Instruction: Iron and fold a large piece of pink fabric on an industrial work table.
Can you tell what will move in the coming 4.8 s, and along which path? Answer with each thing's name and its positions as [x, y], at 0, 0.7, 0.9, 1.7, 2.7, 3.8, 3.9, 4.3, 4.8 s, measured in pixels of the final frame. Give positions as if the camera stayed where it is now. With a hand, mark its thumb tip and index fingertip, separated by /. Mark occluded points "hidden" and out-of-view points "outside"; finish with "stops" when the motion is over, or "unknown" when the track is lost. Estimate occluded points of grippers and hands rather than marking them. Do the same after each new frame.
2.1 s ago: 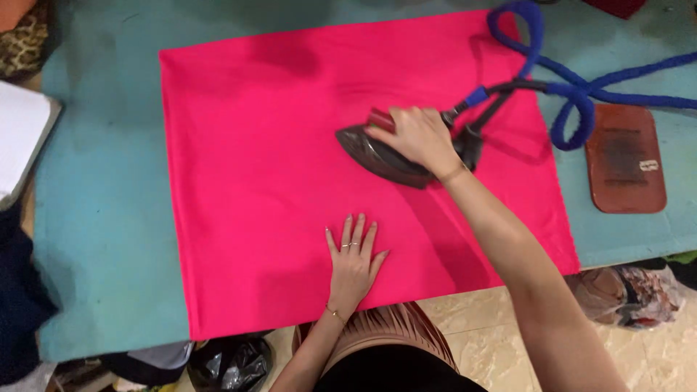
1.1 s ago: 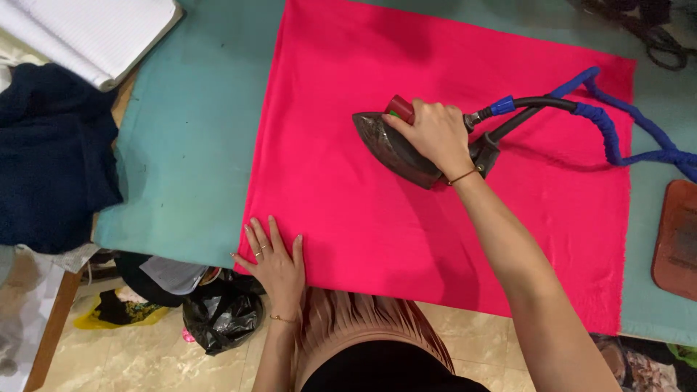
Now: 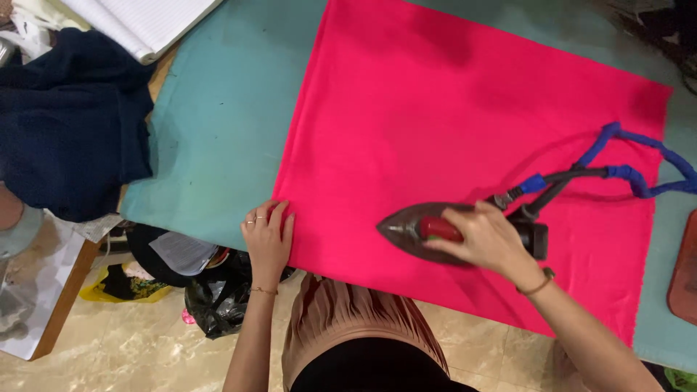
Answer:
steam iron with red handle and blue hose: [457, 232] [374, 164] [374, 165] [363, 213] [354, 184] [337, 202] [336, 203] [346, 192] [352, 159]
left hand: [291, 216]/[284, 202] [288, 217]/[280, 205] [288, 218]/[279, 205] [289, 218]/[276, 203] [282, 220]/[272, 204] [269, 263]/[245, 253] [272, 263]/[247, 253] [270, 261]/[243, 253] [263, 269]/[231, 266]
right hand: [428, 243]/[446, 217] [336, 154]/[368, 142] [337, 155]/[368, 145] [323, 214]/[353, 190] [314, 172]/[346, 159] [298, 195]/[330, 180] [296, 196]/[329, 180] [303, 177]/[337, 164] [310, 130]/[345, 130]

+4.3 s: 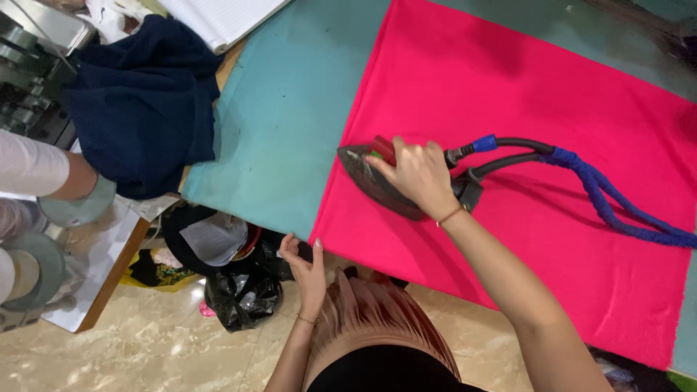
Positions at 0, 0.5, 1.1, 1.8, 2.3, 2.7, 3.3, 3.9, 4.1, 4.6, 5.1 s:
steam iron with red handle and blue hose: [406, 177] [413, 148] [413, 152] [414, 182] [407, 112] [406, 111] [416, 197] [433, 129] [431, 97] [433, 94] [414, 125]
left hand: [318, 242]/[292, 233] [313, 248]/[284, 242] [369, 226]/[365, 217] [340, 189]/[339, 184] [312, 168]/[313, 165] [316, 163]/[314, 154] [317, 158]/[315, 144] [330, 152]/[325, 132] [334, 142]/[328, 122] stops
right hand: [367, 160]/[399, 151] [377, 116]/[408, 119] [371, 132]/[401, 128] [378, 169]/[407, 166] [383, 71]/[410, 89] [381, 73]/[413, 90] [385, 191]/[416, 184] [409, 103]/[439, 109] [410, 65]/[439, 78] [411, 65]/[442, 76] [388, 106]/[418, 108]

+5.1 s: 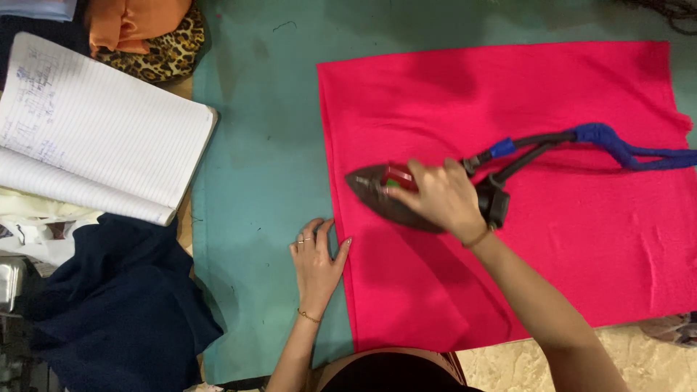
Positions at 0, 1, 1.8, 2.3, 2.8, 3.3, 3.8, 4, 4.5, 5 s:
steam iron with red handle and blue hose: [423, 197] [397, 168] [410, 207] [399, 169] [390, 139] [390, 138] [392, 138] [394, 141] [411, 188] [384, 110]
left hand: [350, 239]/[330, 220] [348, 239]/[329, 220] [349, 239]/[327, 218] [355, 248]/[340, 221] [362, 233]/[347, 206] [362, 232]/[348, 206] [362, 231]/[348, 206] [362, 230]/[347, 206] [359, 227]/[346, 204] [360, 217]/[339, 190]
right hand: [387, 190]/[417, 176] [357, 147]/[394, 145] [375, 194]/[405, 184] [361, 143]/[394, 139] [354, 109]/[386, 114] [350, 110]/[386, 109] [352, 110]/[387, 109] [355, 115]/[389, 110] [375, 173]/[405, 161] [347, 73]/[380, 79]

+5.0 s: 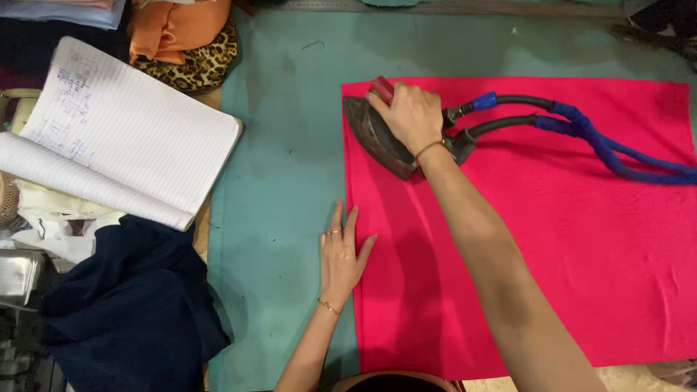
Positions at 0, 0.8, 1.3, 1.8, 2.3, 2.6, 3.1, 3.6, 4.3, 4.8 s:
steam iron with red handle and blue hose: [402, 132] [402, 129] [458, 259] [501, 249] [492, 169] [494, 165] [502, 171] [557, 269] [551, 156] [551, 146]
left hand: [372, 236]/[352, 208] [369, 227]/[351, 203] [360, 223]/[345, 202] [366, 233]/[350, 213] [444, 271]/[417, 243] [442, 268]/[412, 242] [441, 263]/[411, 237] [435, 259]/[407, 233] [425, 264]/[416, 231] [413, 259]/[394, 230]
right hand: [368, 95]/[399, 102] [366, 96]/[397, 102] [426, 251]/[449, 228] [469, 236]/[500, 220] [460, 145]/[486, 139] [461, 143]/[489, 136] [467, 151]/[494, 140] [524, 274]/[542, 243] [521, 131]/[549, 128] [521, 120]/[549, 112]

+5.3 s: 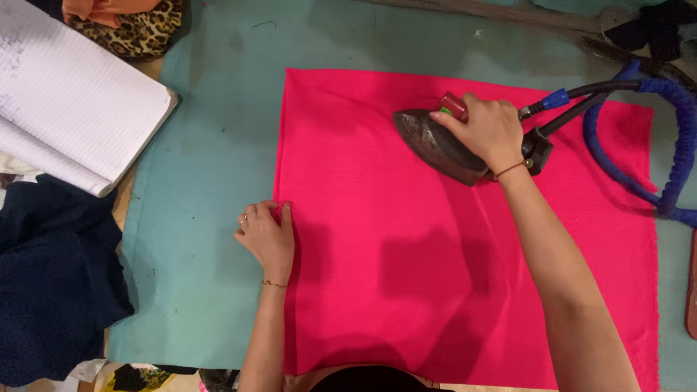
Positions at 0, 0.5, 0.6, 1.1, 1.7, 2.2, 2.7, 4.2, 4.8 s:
steam iron with red handle and blue hose: [466, 142] [431, 160] [420, 149] [382, 116] [399, 136] [412, 183] [364, 106] [378, 167] [339, 109]
left hand: [287, 205]/[272, 206] [276, 208]/[270, 211] [279, 209]/[269, 208] [329, 233]/[313, 218] [329, 236]/[307, 216] [328, 237]/[308, 218] [328, 240]/[307, 220] [322, 249]/[295, 226] [323, 254]/[298, 228]
right hand: [434, 116]/[466, 110] [396, 138]/[428, 132] [383, 125]/[414, 117] [341, 86]/[373, 88] [363, 111]/[394, 106] [380, 166]/[410, 158] [328, 81]/[360, 83] [338, 156]/[363, 130] [299, 76]/[331, 79]

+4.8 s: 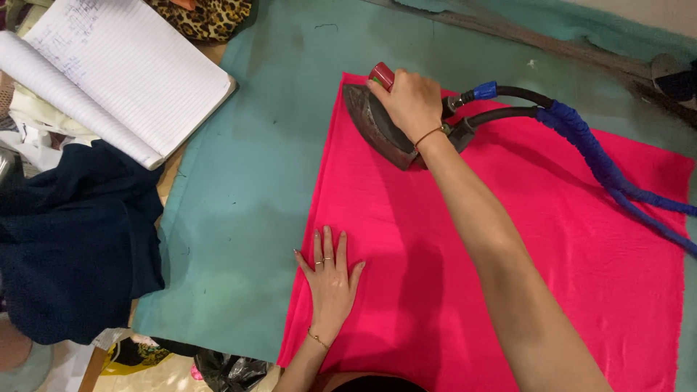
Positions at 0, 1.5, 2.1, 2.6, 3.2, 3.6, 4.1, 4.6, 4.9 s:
steam iron with red handle and blue hose: [401, 121] [545, 288] [607, 232] [610, 164] [581, 255] [595, 344] [649, 314] [671, 258] [670, 279]
left hand: [361, 262]/[341, 233] [407, 302]/[399, 263] [464, 312]/[455, 271] [470, 314]/[459, 273] [463, 309]/[456, 270] [457, 303]/[447, 265] [468, 320]/[457, 271] outside/[618, 375] outside/[607, 378]
right hand: [369, 83]/[398, 90] [514, 276]/[546, 260] [581, 207]/[614, 209] [591, 127]/[614, 132] [557, 233]/[582, 223] [562, 336]/[593, 325] [623, 295]/[657, 290] [648, 237]/[680, 223] [649, 260]/[666, 248]

